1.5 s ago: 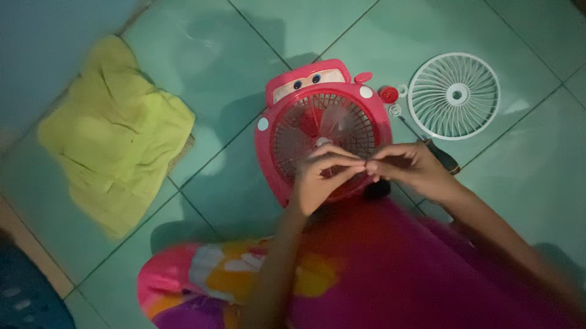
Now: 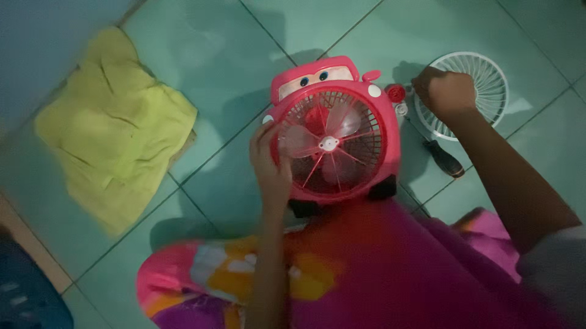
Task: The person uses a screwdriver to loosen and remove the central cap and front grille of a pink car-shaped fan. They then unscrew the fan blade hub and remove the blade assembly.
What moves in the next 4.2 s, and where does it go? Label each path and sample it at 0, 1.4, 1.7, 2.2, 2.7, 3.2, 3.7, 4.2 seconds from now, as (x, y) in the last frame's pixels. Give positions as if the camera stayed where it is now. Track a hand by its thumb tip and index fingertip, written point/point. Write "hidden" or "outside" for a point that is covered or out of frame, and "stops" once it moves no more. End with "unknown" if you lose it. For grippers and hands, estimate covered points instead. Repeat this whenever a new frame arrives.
black and orange screwdriver: (442, 157) (479, 138) (458, 117) (349, 119) (345, 122) (339, 126) (332, 142) (322, 144)
left hand: (281, 143)/(276, 127) (282, 143)/(267, 122) (283, 142)/(266, 120) (283, 142)/(272, 115) (284, 145)/(275, 115) (285, 156)/(269, 117) (284, 130)/(269, 113) (282, 131)/(270, 112)
right hand: (419, 88)/(422, 84) (475, 150)/(481, 137) (452, 123)/(469, 108) (330, 137)/(344, 102) (329, 139)/(341, 107) (322, 140)/(347, 111) (326, 161)/(329, 123) (336, 161)/(304, 135)

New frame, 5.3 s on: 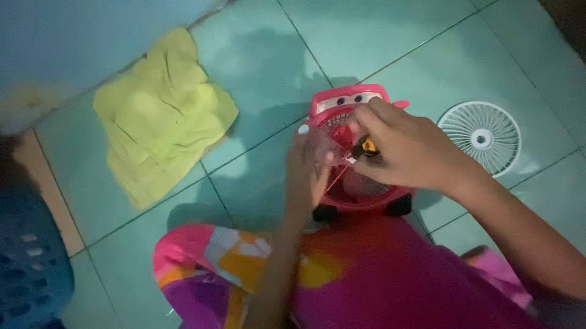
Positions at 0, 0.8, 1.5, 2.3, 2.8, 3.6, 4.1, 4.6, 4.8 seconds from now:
black and orange screwdriver: (365, 147) (369, 139) (372, 146) (366, 140) (368, 146) (374, 139) (375, 143) (378, 142) (380, 140)
left hand: (329, 152)/(324, 135) (353, 165)/(344, 151) (353, 165)/(345, 150) (353, 166)/(346, 153) (351, 167)/(346, 153) (356, 166)/(349, 151) (355, 163)/(350, 153) (360, 163)/(353, 147) (359, 161)/(350, 149)
right hand: (350, 158)/(359, 122) (359, 144)/(365, 120) (354, 152)/(371, 114) (350, 155)/(355, 115) (363, 161)/(360, 122) (360, 152)/(374, 114) (361, 160)/(373, 116) (364, 158)/(378, 124) (362, 151)/(383, 116)

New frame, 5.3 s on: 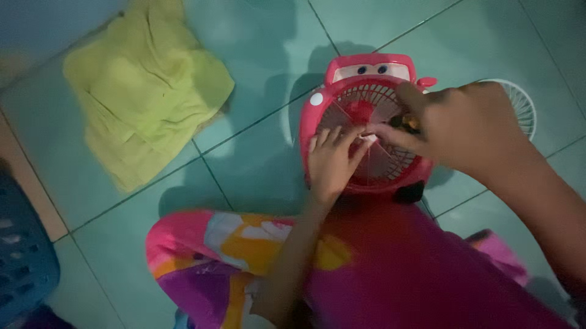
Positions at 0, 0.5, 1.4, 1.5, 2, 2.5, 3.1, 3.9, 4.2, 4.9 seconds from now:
black and orange screwdriver: (405, 122) (398, 118) (388, 115) (389, 112) (380, 116) (384, 121) (391, 116) (383, 126) (387, 126) (411, 132)
right hand: (388, 138)/(410, 96) (384, 134)/(403, 89) (386, 136)/(387, 87) (387, 128)/(394, 80) (365, 125)/(378, 92) (368, 141)/(368, 93) (376, 128)/(413, 106) (373, 144)/(381, 89) (384, 146)/(384, 102) (380, 141)/(391, 131)

